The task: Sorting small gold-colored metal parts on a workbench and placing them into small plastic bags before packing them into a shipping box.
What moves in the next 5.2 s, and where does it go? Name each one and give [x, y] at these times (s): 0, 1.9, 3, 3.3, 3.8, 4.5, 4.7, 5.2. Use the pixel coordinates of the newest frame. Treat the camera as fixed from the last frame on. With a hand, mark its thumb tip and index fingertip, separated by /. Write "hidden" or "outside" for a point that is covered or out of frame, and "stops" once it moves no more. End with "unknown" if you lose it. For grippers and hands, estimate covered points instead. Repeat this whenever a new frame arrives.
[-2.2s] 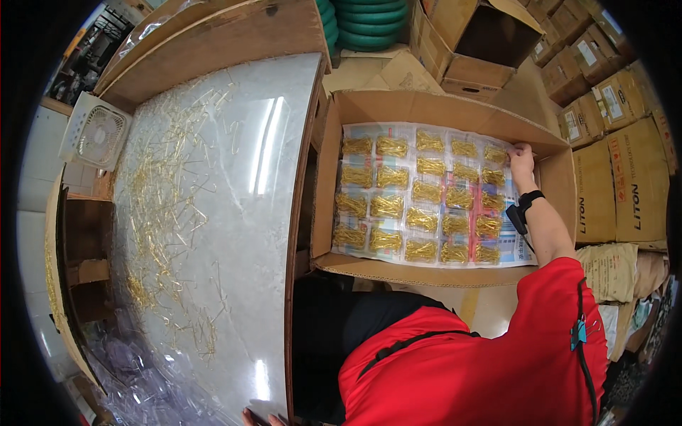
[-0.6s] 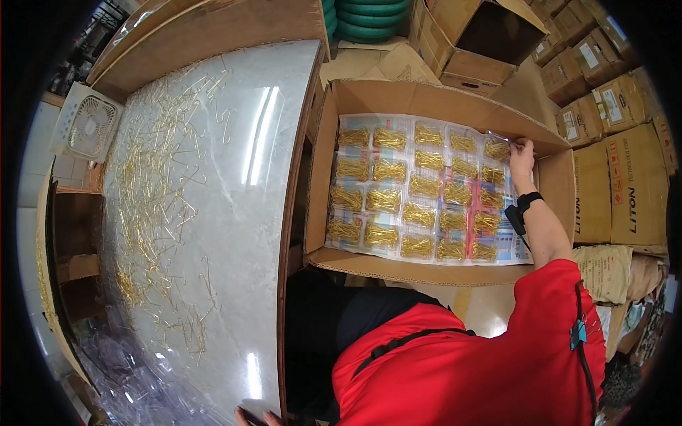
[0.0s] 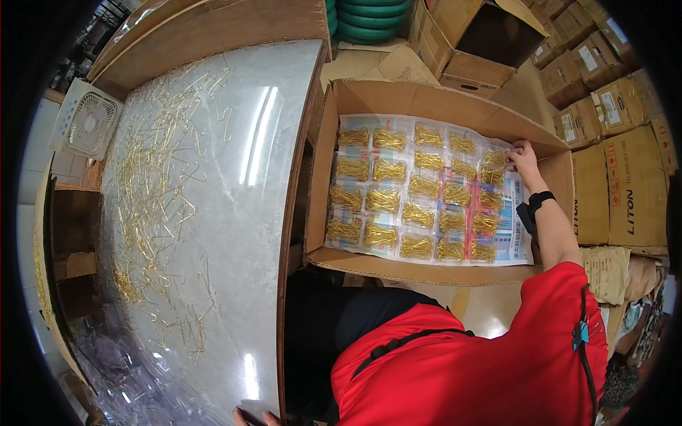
right hand: [507, 151]/[512, 144] [502, 145]/[510, 144] [489, 177]/[494, 171] [486, 174]/[491, 154] [464, 172]/[466, 149] [511, 169]/[512, 161] [501, 166]/[501, 157] [503, 183]/[502, 182]

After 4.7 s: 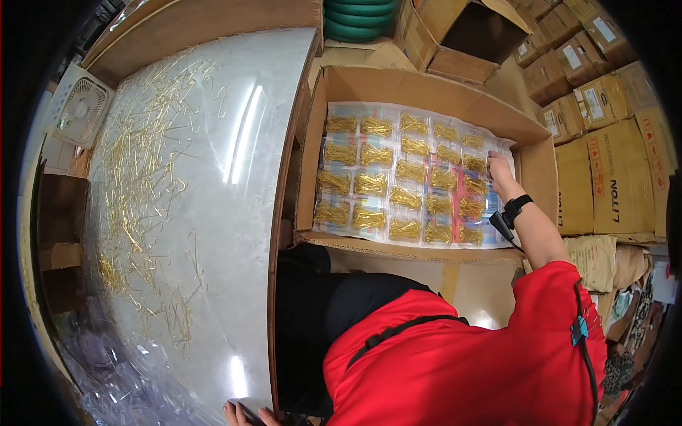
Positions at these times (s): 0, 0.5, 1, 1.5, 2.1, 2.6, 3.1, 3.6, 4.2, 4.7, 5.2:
right hand: [488, 158]/[488, 150] [490, 173]/[490, 173] [475, 171]/[478, 172] [487, 161]/[486, 162] [479, 167]/[483, 157] [479, 158]/[484, 156] [491, 166]/[495, 156] [493, 170]/[494, 162] [490, 164]/[474, 149] [492, 164]/[482, 152] [486, 165]/[484, 154]

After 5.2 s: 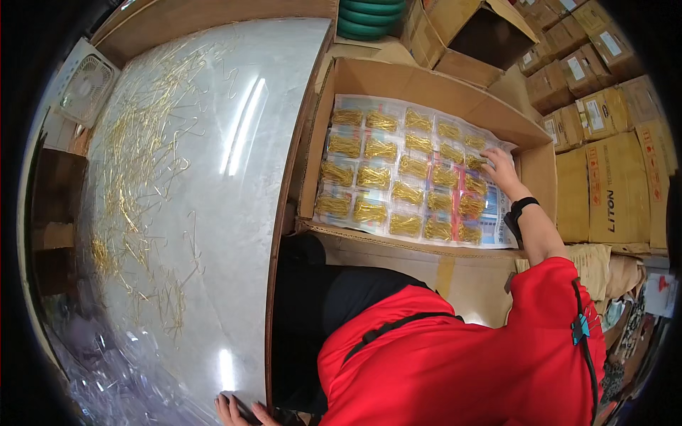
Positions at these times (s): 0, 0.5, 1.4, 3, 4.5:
right hand: [484, 165]/[482, 155] [481, 167]/[481, 157] [474, 153]/[480, 150] [491, 163]/[485, 155] [463, 195]/[460, 189]

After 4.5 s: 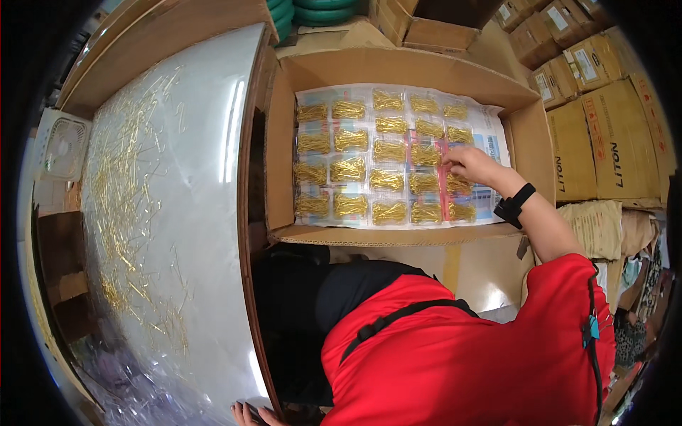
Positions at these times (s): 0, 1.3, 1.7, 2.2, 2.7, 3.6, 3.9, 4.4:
left hand: [263, 406]/[242, 404] [263, 404]/[239, 403] [264, 405]/[246, 399] [265, 387]/[249, 389] [266, 385]/[249, 388] [279, 375]/[235, 378] [279, 374]/[232, 377] [272, 373]/[231, 373]
right hand: [452, 170]/[448, 164] [441, 167]/[444, 167] [398, 278]/[381, 230] [219, 320]/[180, 300] [180, 321]/[154, 302] [189, 326]/[160, 304] [231, 334]/[192, 312] [229, 362]/[206, 355]

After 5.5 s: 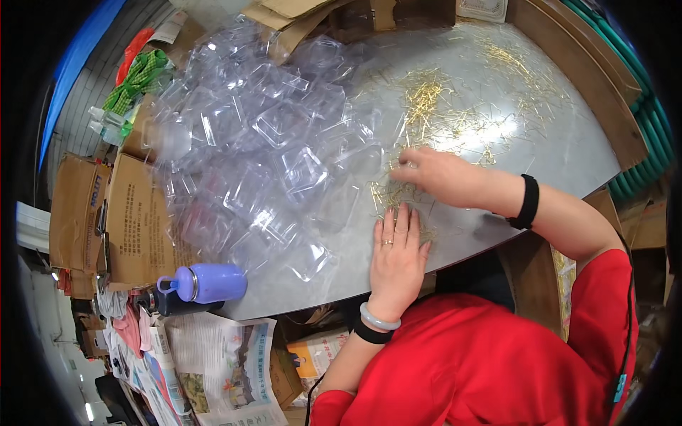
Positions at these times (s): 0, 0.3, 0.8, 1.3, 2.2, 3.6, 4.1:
small bunch of gold hooks: [394, 198] [393, 207] [393, 219] [403, 218] [424, 230] [414, 230] [417, 229]
left hand: [426, 245]/[413, 212] [427, 243]/[409, 211] [427, 243]/[411, 210] [427, 246]/[419, 214] [424, 246]/[415, 217] [424, 249]/[394, 212] [422, 246]/[394, 212]
right hand: [417, 194]/[400, 183] [423, 165]/[410, 157] [422, 173]/[408, 166] [449, 198]/[449, 190] [479, 283]/[478, 280] [413, 194]/[400, 186] [393, 194]/[375, 189]

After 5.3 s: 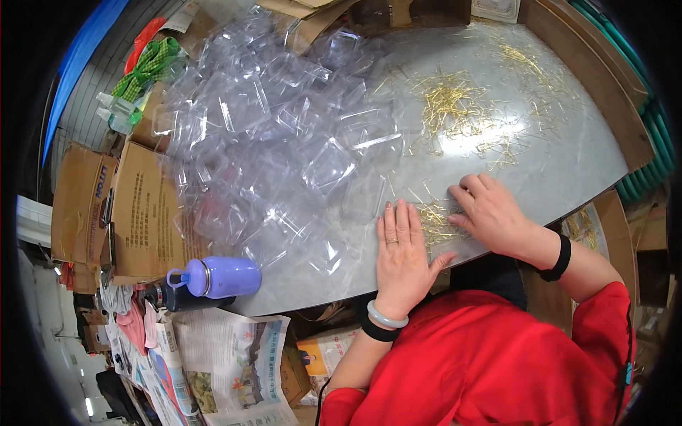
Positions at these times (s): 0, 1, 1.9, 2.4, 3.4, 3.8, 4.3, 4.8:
small bunch of gold hooks: [433, 223] [437, 233] [423, 235] [437, 232] [437, 231] [429, 242] [432, 241] [445, 229]
left hand: [447, 248]/[409, 205] [440, 245]/[411, 207] [416, 263]/[399, 216] [438, 257]/[423, 213] [437, 246]/[420, 204] [416, 264]/[400, 229] [426, 253]/[419, 229] [436, 254]/[430, 214]
right hand: [458, 214]/[452, 193] [455, 253]/[440, 217] [443, 246]/[429, 224] [455, 244]/[445, 210] [445, 254]/[436, 208] [445, 257]/[428, 220] [445, 249]/[429, 220] [462, 241]/[453, 211]

